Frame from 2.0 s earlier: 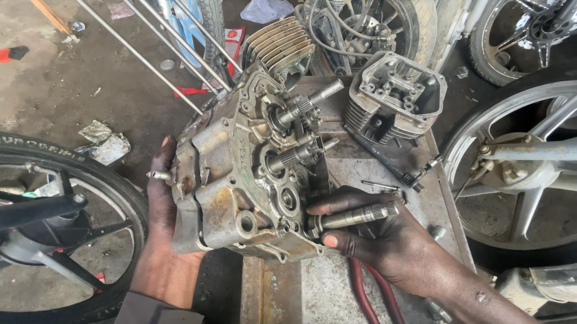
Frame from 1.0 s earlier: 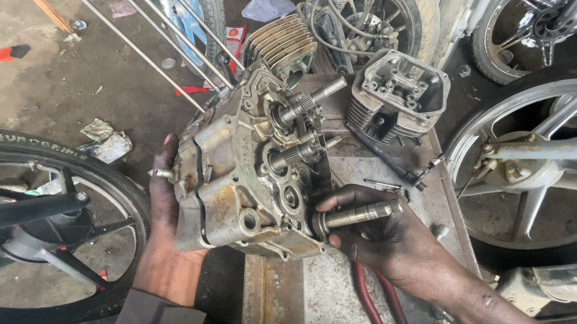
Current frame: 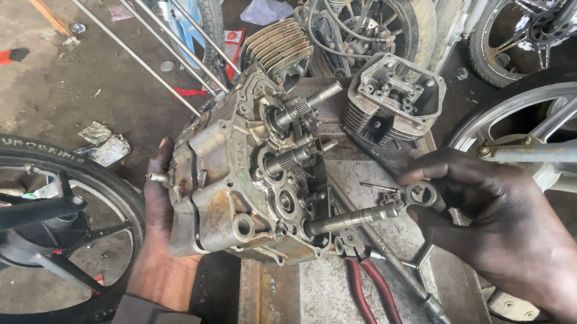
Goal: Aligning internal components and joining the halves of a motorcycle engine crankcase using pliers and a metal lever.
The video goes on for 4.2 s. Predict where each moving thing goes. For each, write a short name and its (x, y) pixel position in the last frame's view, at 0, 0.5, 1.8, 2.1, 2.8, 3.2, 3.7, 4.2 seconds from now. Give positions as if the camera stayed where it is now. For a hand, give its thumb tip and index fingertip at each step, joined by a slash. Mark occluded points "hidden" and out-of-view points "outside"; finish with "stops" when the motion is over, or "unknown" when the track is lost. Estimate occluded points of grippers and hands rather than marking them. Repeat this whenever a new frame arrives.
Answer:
small metal collar ring: (422, 195) (398, 215) (317, 228) stops
left hand: (170, 139)/(222, 129) (172, 139)/(226, 130) (166, 138)/(214, 128) (166, 137)/(211, 125) (168, 137)/(218, 128) (169, 138)/(223, 132) (169, 139)/(220, 130) (169, 138)/(219, 128)
right hand: (408, 220)/(397, 188) (388, 242)/(380, 198) (328, 242)/(322, 221) (319, 241)/(316, 215) (324, 243)/(316, 224) (326, 241)/(313, 223) (324, 244)/(314, 218) (317, 245)/(313, 220)

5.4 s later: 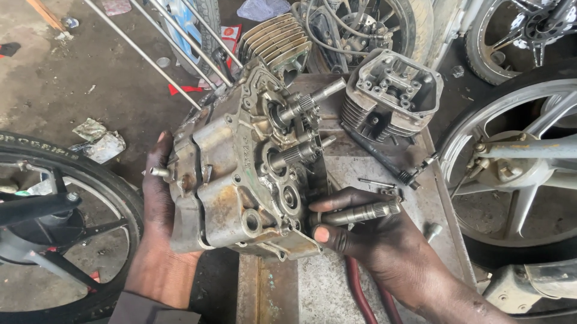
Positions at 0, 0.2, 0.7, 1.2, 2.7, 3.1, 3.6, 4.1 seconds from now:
right hand: (314, 233)/(311, 212) (313, 232)/(313, 212) (320, 233)/(309, 212) (326, 238)/(312, 214) (333, 235)/(317, 214) (328, 239)/(313, 212) (322, 238)/(315, 212) (322, 237)/(319, 210)

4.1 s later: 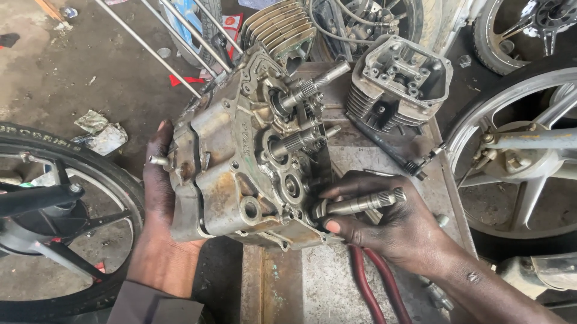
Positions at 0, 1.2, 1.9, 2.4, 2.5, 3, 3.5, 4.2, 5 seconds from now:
small metal collar ring: (319, 211) (322, 211) (354, 206) (372, 231) (368, 234) (361, 234) (403, 196) (329, 210) (320, 212)
left hand: (170, 122)/(222, 115) (171, 122)/(216, 112) (173, 123)/(212, 111) (167, 121)/(217, 112) (169, 123)/(212, 114) (169, 124)/(209, 114) (170, 123)/(211, 115) (169, 119)/(228, 104) (171, 122)/(218, 110)
right hand: (325, 227)/(321, 200) (326, 226)/(319, 203) (362, 222)/(350, 194) (362, 247)/(367, 210) (361, 241)/(358, 213) (355, 245)/(354, 218) (400, 216)/(402, 182) (338, 230)/(337, 196) (322, 230)/(319, 200)

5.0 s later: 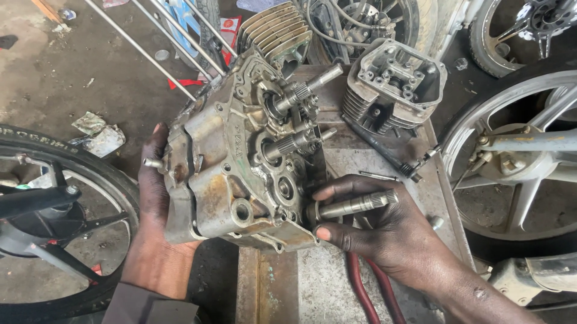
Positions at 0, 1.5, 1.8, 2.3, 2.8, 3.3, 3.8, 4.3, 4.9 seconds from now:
L-shaped metal wrench lever: (435, 293) (435, 293) (435, 293) (435, 293) (435, 293) (435, 293) (366, 209) (536, 140) (423, 221)
right hand: (315, 231)/(313, 202) (328, 228)/(312, 201) (327, 229)/(312, 207) (327, 230)/(312, 203) (326, 230)/(316, 198) (356, 236)/(368, 244) (364, 224)/(375, 241) (472, 161)/(466, 203) (421, 238)/(468, 258)

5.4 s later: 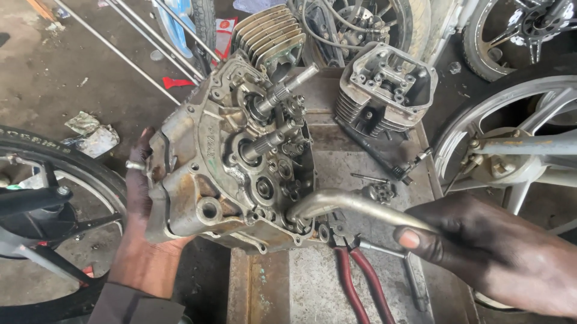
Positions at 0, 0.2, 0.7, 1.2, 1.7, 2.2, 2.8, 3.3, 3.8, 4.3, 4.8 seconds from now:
engine crankcase: (221, 161) (220, 159) (220, 163) (217, 162) (218, 163) (223, 161) (229, 161) (238, 165) (245, 164) (242, 164) (239, 161)
L-shaped metal wrench lever: (401, 219) (404, 219) (406, 223) (431, 163) (399, 201) (401, 208) (373, 256) stops
left hand: (151, 127)/(192, 116) (152, 125)/(197, 115) (152, 130)/(199, 114) (147, 128)/(194, 112) (150, 130)/(189, 121) (155, 128)/(201, 117) (147, 118)/(201, 107) (162, 114)/(216, 111) (171, 113)/(224, 109) (170, 113)/(219, 112) (168, 110)/(221, 115)
right hand: (399, 239)/(455, 260) (405, 241)/(463, 261) (401, 246)/(458, 267) (434, 189)/(472, 245) (405, 218)/(456, 247) (379, 203)/(395, 240) (369, 196)/(346, 180) (344, 178)/(367, 211) (334, 202)/(362, 222) (331, 223)/(343, 224) (283, 256)/(290, 203)

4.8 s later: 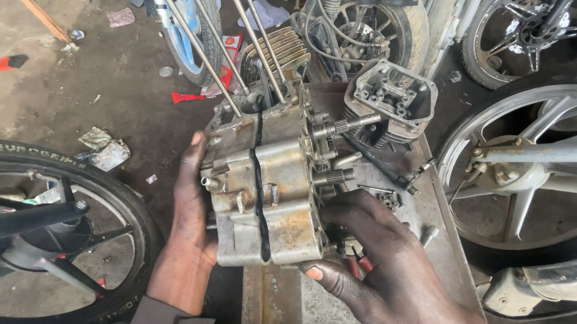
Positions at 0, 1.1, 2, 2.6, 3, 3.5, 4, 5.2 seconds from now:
engine crankcase: (265, 180) (319, 172) (306, 176) (307, 178) (309, 176) (308, 177) (311, 179) (331, 168)
left hand: (199, 135)/(244, 136) (264, 147)/(254, 130) (249, 151)/(283, 154) (249, 149)/(282, 153) (249, 148)/(280, 151) (247, 148)/(278, 145) (249, 148)/(279, 146) (262, 141)/(279, 126)
right hand: (312, 269)/(313, 219) (391, 240)/(371, 190) (369, 254)/(359, 202) (392, 224)/(379, 227) (376, 230)/(382, 236) (385, 226)/(393, 235) (379, 192)/(397, 232) (390, 216)/(398, 216)

